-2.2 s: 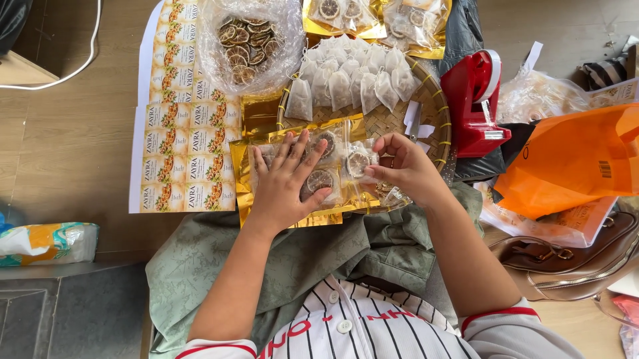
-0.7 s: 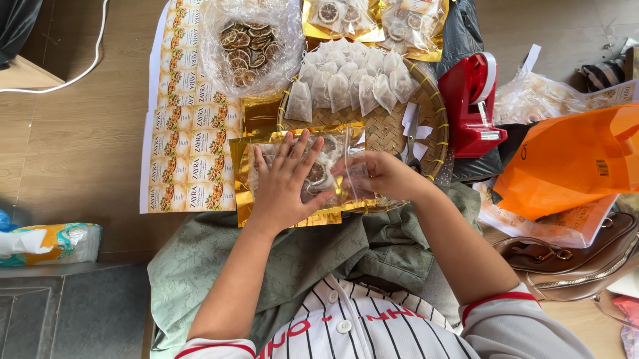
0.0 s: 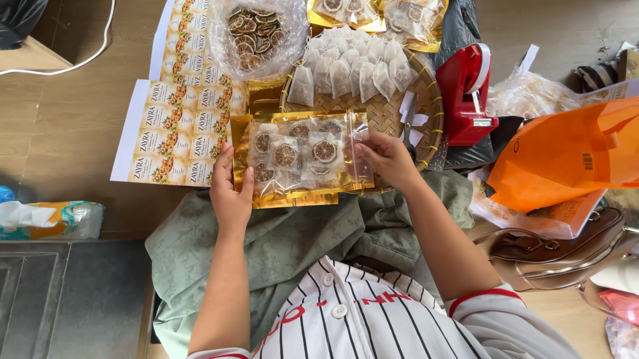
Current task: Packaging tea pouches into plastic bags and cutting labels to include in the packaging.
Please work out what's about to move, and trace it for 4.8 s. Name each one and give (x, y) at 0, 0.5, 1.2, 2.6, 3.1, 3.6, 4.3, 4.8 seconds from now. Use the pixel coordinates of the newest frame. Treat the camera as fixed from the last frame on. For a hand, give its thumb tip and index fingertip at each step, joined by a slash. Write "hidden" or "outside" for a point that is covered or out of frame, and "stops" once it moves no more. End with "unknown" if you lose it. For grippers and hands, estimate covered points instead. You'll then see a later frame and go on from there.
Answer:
gold and clear zip bag: (302, 155) (299, 157) (310, 153) (306, 153) (313, 135) (325, 130) (345, 136) (331, 142)
tea pouch with dried citrus slice: (323, 152) (327, 152) (346, 153) (335, 155) (342, 131) (346, 119) (359, 115) (345, 130)
left hand: (248, 171)/(231, 149) (251, 175)/(225, 156) (273, 181)/(244, 148) (272, 177)/(247, 149) (266, 154)/(251, 130) (278, 152)/(267, 127) (281, 156)/(276, 132) (281, 172)/(269, 145)
right hand: (355, 148)/(351, 146) (346, 153)/(350, 146) (361, 151)/(365, 141) (350, 162)/(352, 148) (361, 148)/(357, 132) (367, 152)/(349, 123) (382, 138)/(369, 122) (407, 145)/(404, 128)

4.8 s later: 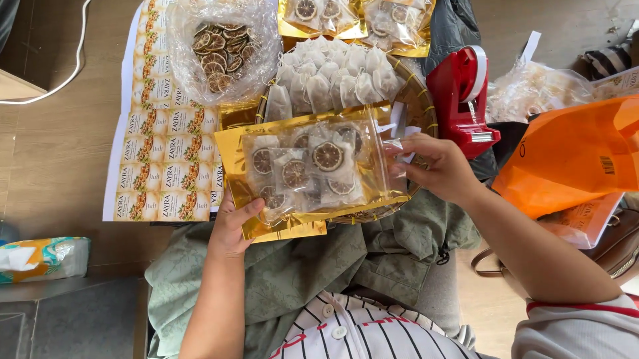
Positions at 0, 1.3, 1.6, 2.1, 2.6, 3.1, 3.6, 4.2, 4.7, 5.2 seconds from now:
gold and clear zip bag: (312, 171) (342, 161) (349, 161) (357, 161) (355, 163) (355, 162) (354, 162) (354, 159) (340, 135) (342, 140)
tea pouch with dried citrus slice: (326, 156) (353, 146) (365, 145) (373, 146) (368, 154) (372, 154) (373, 154) (367, 150) (359, 125) (364, 130)
left hand: (260, 205)/(246, 174) (360, 193)/(350, 128) (368, 195)/(358, 129) (344, 204)/(361, 144) (341, 205)/(366, 148) (340, 205)/(362, 148) (340, 206)/(363, 149) (365, 208)/(358, 150) (337, 222)/(337, 199) (216, 252)/(206, 237)
right hand: (396, 171)/(392, 152) (397, 166)/(371, 167) (406, 172)/(390, 166) (403, 172)/(395, 162) (408, 185)/(378, 167) (424, 177)/(406, 182) (427, 172)/(404, 154) (421, 169)/(390, 152) (392, 130)/(398, 111) (396, 136)/(406, 104)

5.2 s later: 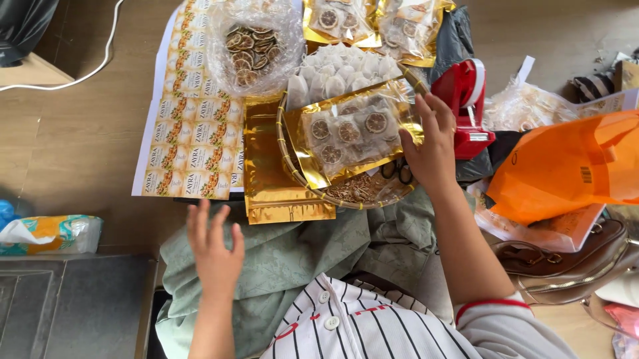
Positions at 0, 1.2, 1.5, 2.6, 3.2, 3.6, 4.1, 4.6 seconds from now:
gold and clear zip bag: (354, 132) (379, 160) stops
partly cut ZAYRA label sheet: (192, 145) (170, 156) (96, 188) (351, 121) (325, 113) stops
black-handled scissors: (396, 166) (396, 166) (396, 166) (396, 166) (396, 166) (392, 163) (396, 162) (411, 161)
left hand: (235, 224)/(227, 209) (136, 193)/(103, 192) (50, 274)/(2, 289) (276, 204)/(242, 196) (322, 172)/(296, 137) (325, 174)/(292, 142) (317, 171)/(291, 144) (328, 174)/(301, 147)
right hand: (405, 130)/(415, 99) (275, 217)/(264, 193) (273, 217)/(266, 190) (404, 189)/(416, 180) (411, 170)/(412, 164) (393, 168)/(408, 162) (396, 165)/(416, 152) (413, 172)/(424, 148)

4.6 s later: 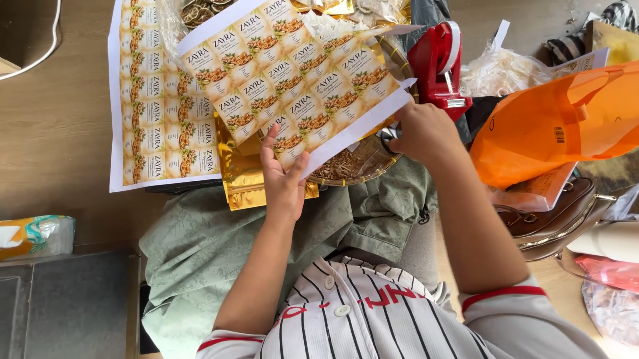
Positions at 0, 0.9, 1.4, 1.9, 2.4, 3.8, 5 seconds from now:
partly cut ZAYRA label sheet: (298, 85) (302, 99) (301, 104) (293, 99) (286, 70) (284, 73) (281, 73)
black-handled scissors: (389, 134) (416, 226) (354, 220) (349, 207) (353, 174) (345, 186) (344, 188)
left hand: (305, 152)/(275, 126) (316, 179)/(291, 139) (313, 185)/(286, 146) (311, 177)/(281, 139) (299, 138)/(263, 99) (299, 145)/(276, 110) (299, 148)/(278, 114)
right hand: (393, 145)/(402, 120) (418, 246)/(407, 219) (356, 243)/(354, 213) (352, 230)/(349, 204) (357, 195)/(353, 175) (348, 206)/(345, 185) (348, 206)/(345, 185)

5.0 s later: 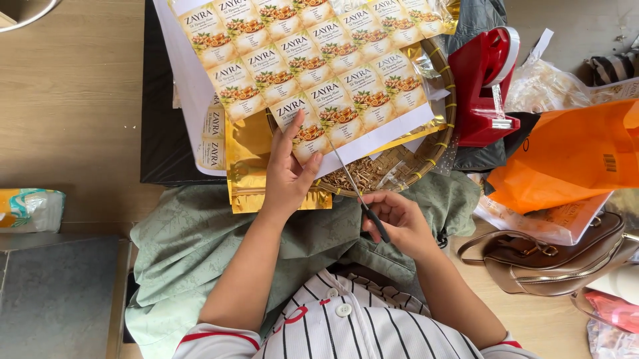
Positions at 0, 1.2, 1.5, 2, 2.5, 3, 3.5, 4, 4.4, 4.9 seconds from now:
partly cut ZAYRA label sheet: (310, 68) (309, 72) (315, 66) (317, 70) (315, 64) (319, 62) (320, 62) (321, 62) (316, 64) (293, 47)
black-handled scissors: (362, 203) (361, 200) (362, 201) (362, 202) (362, 202) (363, 200) (359, 198) (358, 197) (356, 198) (377, 172)
left hand: (319, 156)/(300, 115) (318, 154)/(299, 113) (319, 150)/(292, 106) (304, 130)/(283, 88) (305, 130)/(280, 90) (305, 127)/(281, 84) (307, 125)/(284, 81) (306, 128)/(282, 86) (303, 129)/(281, 87) (295, 114)/(256, 72)
right hand: (365, 225)/(363, 200) (363, 220)/(363, 198) (362, 218)/(361, 196) (362, 224)/(363, 202) (362, 223)/(364, 202) (364, 221)/(365, 200) (358, 219)/(359, 198) (357, 218)/(358, 198) (356, 220)/(356, 200) (376, 196)/(373, 169)

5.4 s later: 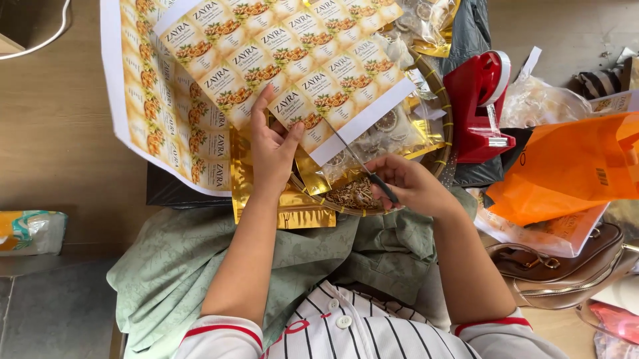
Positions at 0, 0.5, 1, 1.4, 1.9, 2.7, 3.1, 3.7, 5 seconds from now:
partly cut ZAYRA label sheet: (292, 62) (297, 66) (299, 66) (297, 64) (305, 67) (306, 69) (312, 65) (317, 71) (316, 75)
left hand: (292, 122)/(258, 85) (298, 124)/(267, 85) (299, 125)/(269, 86) (301, 127)/(269, 89) (299, 130)/(268, 93) (296, 125)/(266, 90) (297, 126)/(266, 91) (306, 129)/(273, 88) (308, 131)/(276, 89)

